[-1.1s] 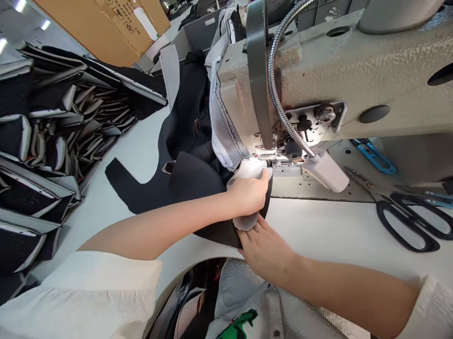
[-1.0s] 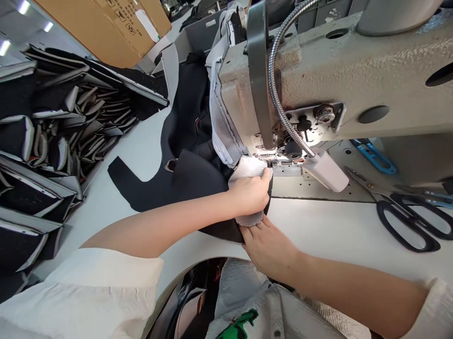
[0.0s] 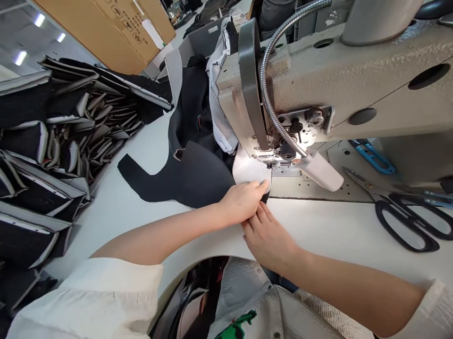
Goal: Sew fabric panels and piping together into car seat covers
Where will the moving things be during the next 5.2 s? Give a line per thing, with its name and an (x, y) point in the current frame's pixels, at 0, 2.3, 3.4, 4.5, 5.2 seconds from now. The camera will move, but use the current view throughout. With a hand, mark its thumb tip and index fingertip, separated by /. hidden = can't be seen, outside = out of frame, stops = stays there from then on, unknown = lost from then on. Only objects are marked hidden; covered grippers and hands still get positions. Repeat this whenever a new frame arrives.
black and grey fabric car seat cover: (198, 151) (186, 174) (193, 166) (194, 169) (184, 171)
left hand: (255, 198)/(266, 185) (270, 193)/(268, 196) (265, 176)/(267, 178) (264, 175)/(265, 177) (277, 207)/(264, 194)

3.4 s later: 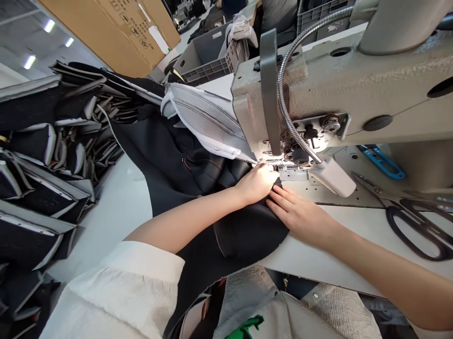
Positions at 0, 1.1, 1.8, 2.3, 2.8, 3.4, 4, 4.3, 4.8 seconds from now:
black and grey fabric car seat cover: (200, 169) (201, 172) (191, 174) (190, 163) (190, 167) (194, 167) (197, 165) stops
left hand: (271, 179)/(273, 181) (271, 178)/(271, 181) (285, 211)/(270, 198) (263, 180)/(262, 186) (266, 183)/(257, 188) (262, 172)/(265, 168) (264, 177)/(268, 179) (265, 173)/(267, 172) (268, 176)/(271, 177)
right hand: (282, 214)/(268, 202) (279, 210)/(265, 195) (279, 190)/(276, 176) (280, 173)/(271, 173) (278, 173)/(275, 176) (273, 212)/(265, 195) (271, 217)/(264, 193) (271, 216)/(264, 194) (275, 208)/(265, 197)

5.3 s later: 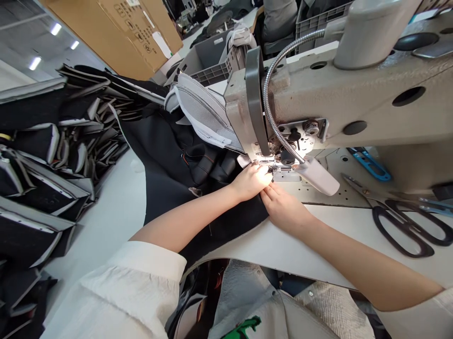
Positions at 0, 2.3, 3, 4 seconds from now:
black and grey fabric car seat cover: (195, 168) (124, 208) (157, 176) (173, 188)
left hand: (268, 175)/(265, 179) (136, 257)/(155, 247) (238, 194)/(240, 189) (250, 186)/(253, 176)
right hand: (268, 202)/(259, 187) (212, 245)/(215, 238) (221, 211)/(219, 210) (267, 218)/(259, 209)

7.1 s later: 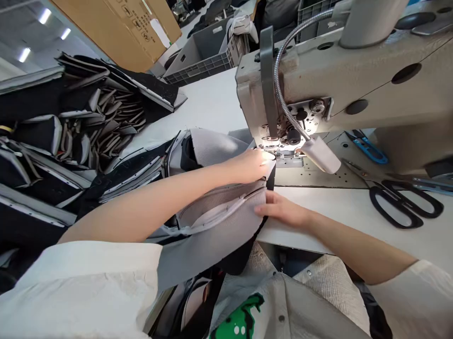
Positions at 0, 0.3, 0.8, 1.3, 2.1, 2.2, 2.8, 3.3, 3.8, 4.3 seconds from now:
black and grey fabric car seat cover: (188, 202) (172, 204) (174, 203) (177, 197) (187, 185) (187, 183) (193, 176) stops
left hand: (266, 167)/(273, 167) (249, 246)/(260, 199) (228, 204)/(245, 191) (252, 211)/(259, 191) (259, 193)/(271, 182) (260, 188)/(271, 177) (263, 174)/(268, 166) (264, 175)/(270, 170) (264, 175)/(272, 170) (256, 200)/(269, 185)
right hand: (253, 215)/(237, 205) (195, 277)/(195, 244) (246, 234)/(235, 218) (255, 237)/(245, 223) (268, 217)/(257, 204) (269, 211)/(258, 199) (276, 188)/(265, 184) (284, 169)/(276, 164) (284, 172)/(279, 167) (271, 194)/(266, 194)

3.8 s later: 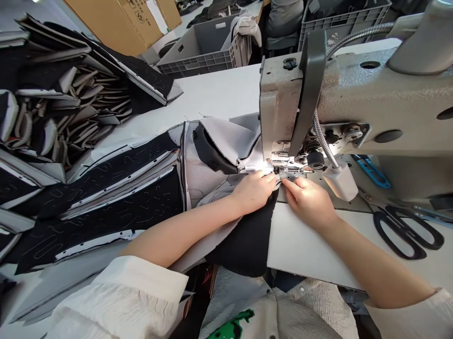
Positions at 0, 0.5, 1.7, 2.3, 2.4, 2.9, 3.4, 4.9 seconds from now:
black and grey fabric car seat cover: (185, 188) (189, 190) (189, 186) (189, 179) (189, 179) (192, 176) (193, 177) (196, 184)
left hand: (267, 188)/(274, 183) (258, 217)/(273, 201) (272, 198)/(277, 180) (257, 193)/(277, 177) (256, 190)/(276, 178) (263, 199)/(275, 179) (261, 197)/(276, 175) (270, 197)/(275, 175)
right hand: (289, 188)/(283, 181) (275, 211)/(269, 211) (267, 217)/(258, 207) (268, 219)/(257, 206) (268, 218)/(258, 206) (269, 222)/(256, 208) (277, 221)/(258, 206) (224, 257)/(219, 245)

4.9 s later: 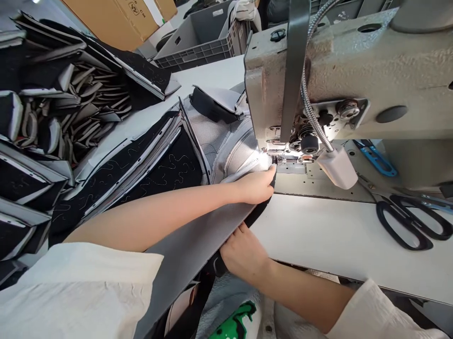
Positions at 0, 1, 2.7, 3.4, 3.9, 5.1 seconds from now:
black and grey fabric car seat cover: (191, 177) (194, 182) (196, 178) (196, 179) (195, 184) (182, 194)
left hand: (267, 188)/(273, 166) (254, 204)/(266, 173) (263, 195)/(272, 169) (263, 195)/(272, 167) (265, 201)/(270, 172) (240, 239)/(260, 222)
right hand: (222, 247)/(217, 236) (214, 256)/(212, 252) unknown

